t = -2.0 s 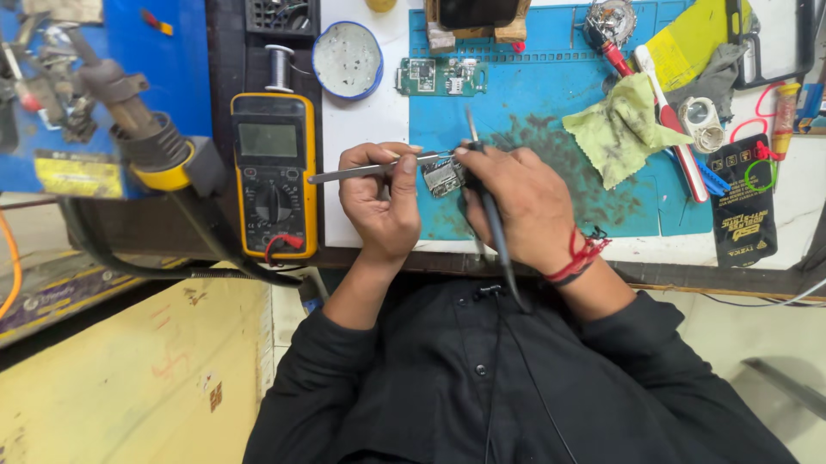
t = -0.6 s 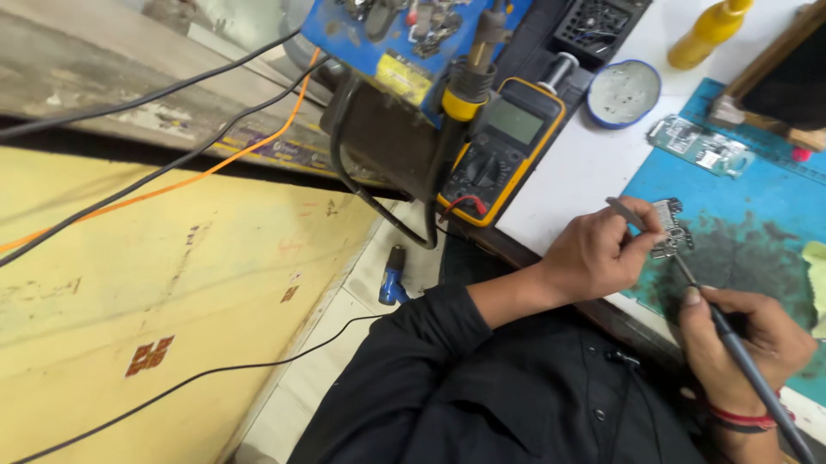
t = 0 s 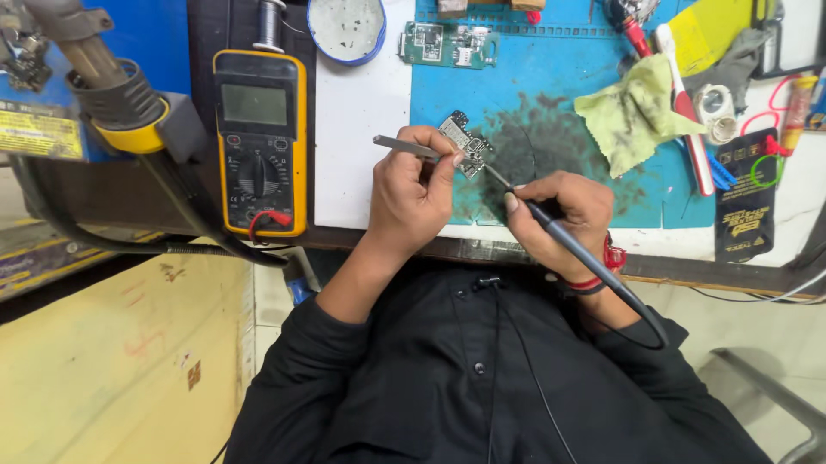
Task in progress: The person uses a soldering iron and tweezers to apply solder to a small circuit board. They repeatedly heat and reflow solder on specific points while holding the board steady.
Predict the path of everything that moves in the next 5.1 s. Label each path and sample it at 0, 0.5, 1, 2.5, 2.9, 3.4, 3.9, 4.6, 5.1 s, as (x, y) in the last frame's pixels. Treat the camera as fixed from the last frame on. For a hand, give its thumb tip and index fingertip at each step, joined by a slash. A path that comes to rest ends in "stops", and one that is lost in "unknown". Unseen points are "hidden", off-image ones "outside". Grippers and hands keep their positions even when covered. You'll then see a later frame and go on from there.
small dark circuit board with silver shield: (466, 143) (473, 136) (467, 135) (472, 131) stops
left hand: (457, 152)/(444, 149) (461, 144)/(450, 139) (456, 146)/(444, 140) (462, 137)/(446, 132) (462, 141)/(448, 136) (461, 144)/(447, 138) (460, 140)/(444, 135) stops
right hand: (516, 197)/(525, 194) (519, 191)/(528, 188) (517, 191)/(527, 186) (511, 192)/(519, 187) (521, 185)/(532, 177) (509, 194)/(519, 191) (507, 191)/(518, 186) (508, 192)/(517, 187) (505, 198)/(514, 193)

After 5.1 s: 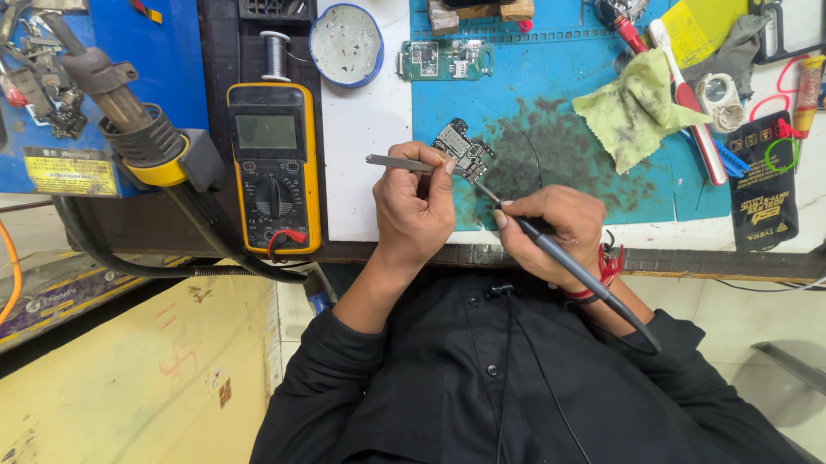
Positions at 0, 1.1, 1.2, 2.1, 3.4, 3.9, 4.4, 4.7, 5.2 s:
grey soldering iron: (543, 241) (538, 237) (538, 237) (540, 236) (574, 217) (564, 228) stops
metal tweezers: (410, 165) (410, 163) (411, 163) (410, 162) (435, 173) stops
small dark circuit board with silver shield: (463, 150) (463, 147) (463, 147) (462, 146) (486, 163) stops
left hand: (449, 161)/(433, 157) (450, 162)/(434, 158) (451, 160)/(435, 156) (450, 161)/(434, 157) (471, 166)/(463, 164) stops
right hand: (502, 214)/(510, 209) (501, 214)/(508, 207) (500, 215)/(507, 208) (503, 212)/(512, 207) (533, 193)/(543, 180) (528, 199)/(537, 195) stops

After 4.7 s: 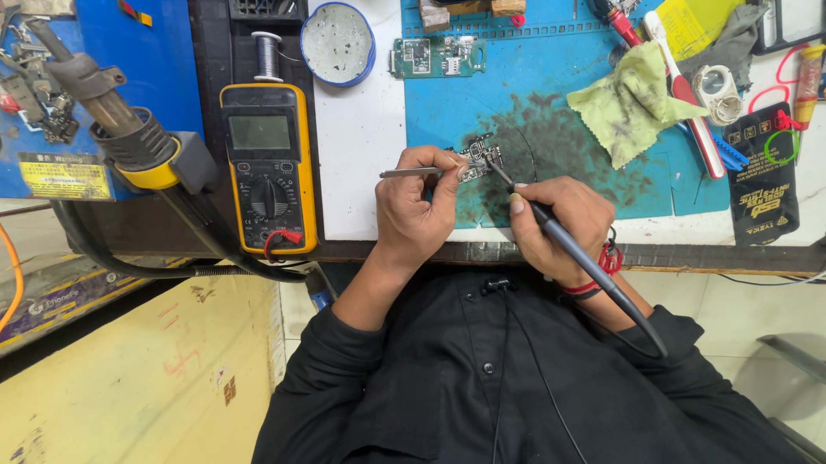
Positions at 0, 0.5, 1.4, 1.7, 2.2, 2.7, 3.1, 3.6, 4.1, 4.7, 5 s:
grey soldering iron: (550, 226) (549, 225) (553, 229) (554, 231) (551, 231) (551, 229) (549, 229) (548, 227) (550, 226) (556, 207) (554, 210)
right hand: (516, 196)/(524, 192) (516, 195)/(523, 189) (518, 197)/(526, 191) (518, 201)/(524, 193) (517, 201)/(521, 193) (516, 200)/(521, 192) (515, 199)/(521, 189) (512, 198)/(518, 187) (514, 195)/(520, 184) (511, 184)/(533, 168) (512, 181)/(526, 178)

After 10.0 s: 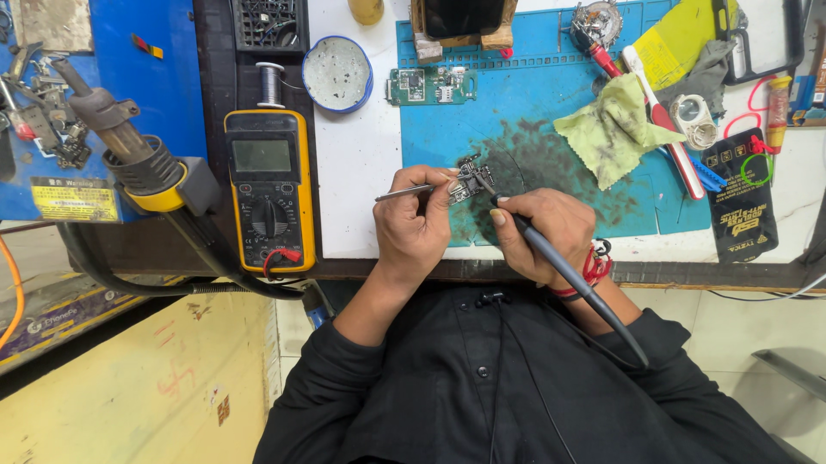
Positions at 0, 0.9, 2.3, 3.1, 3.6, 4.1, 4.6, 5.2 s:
grey soldering iron: (530, 233) (531, 233) (540, 242) (549, 244) (542, 239) stops
small dark circuit board with silver shield: (469, 180) (468, 180) (469, 183) (474, 198) stops
right hand: (495, 206)/(507, 202) (495, 206)/(507, 202) (503, 209)/(510, 197) (518, 212)/(523, 216) (511, 210)/(517, 210) stops

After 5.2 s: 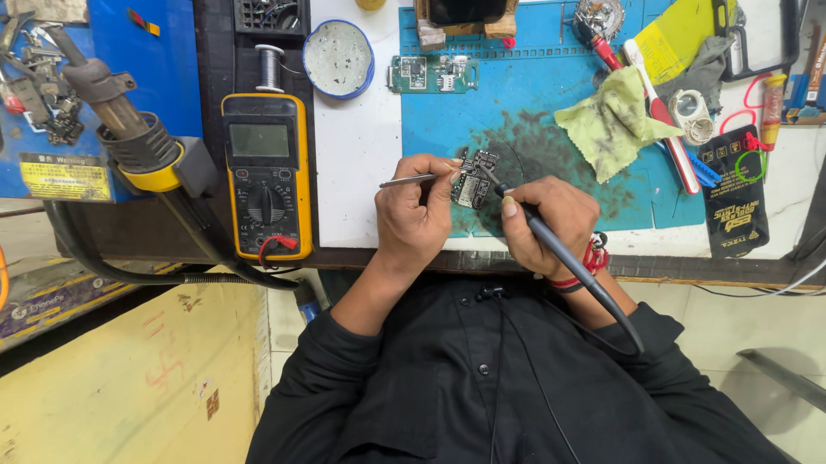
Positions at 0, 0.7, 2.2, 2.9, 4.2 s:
grey soldering iron: (539, 227) (538, 226) (537, 226) (537, 228) (474, 6)
metal tweezers: (421, 178) (419, 177) (419, 178) (419, 179) (374, 194)
left hand: (452, 170)/(443, 166) (451, 169)/(442, 165) (451, 169)/(442, 165) (451, 171)/(442, 167) (405, 185)/(393, 179)
right hand: (508, 197)/(516, 197) (508, 196)/(513, 196) (509, 195)/(515, 193) (507, 198)/(512, 198) outside

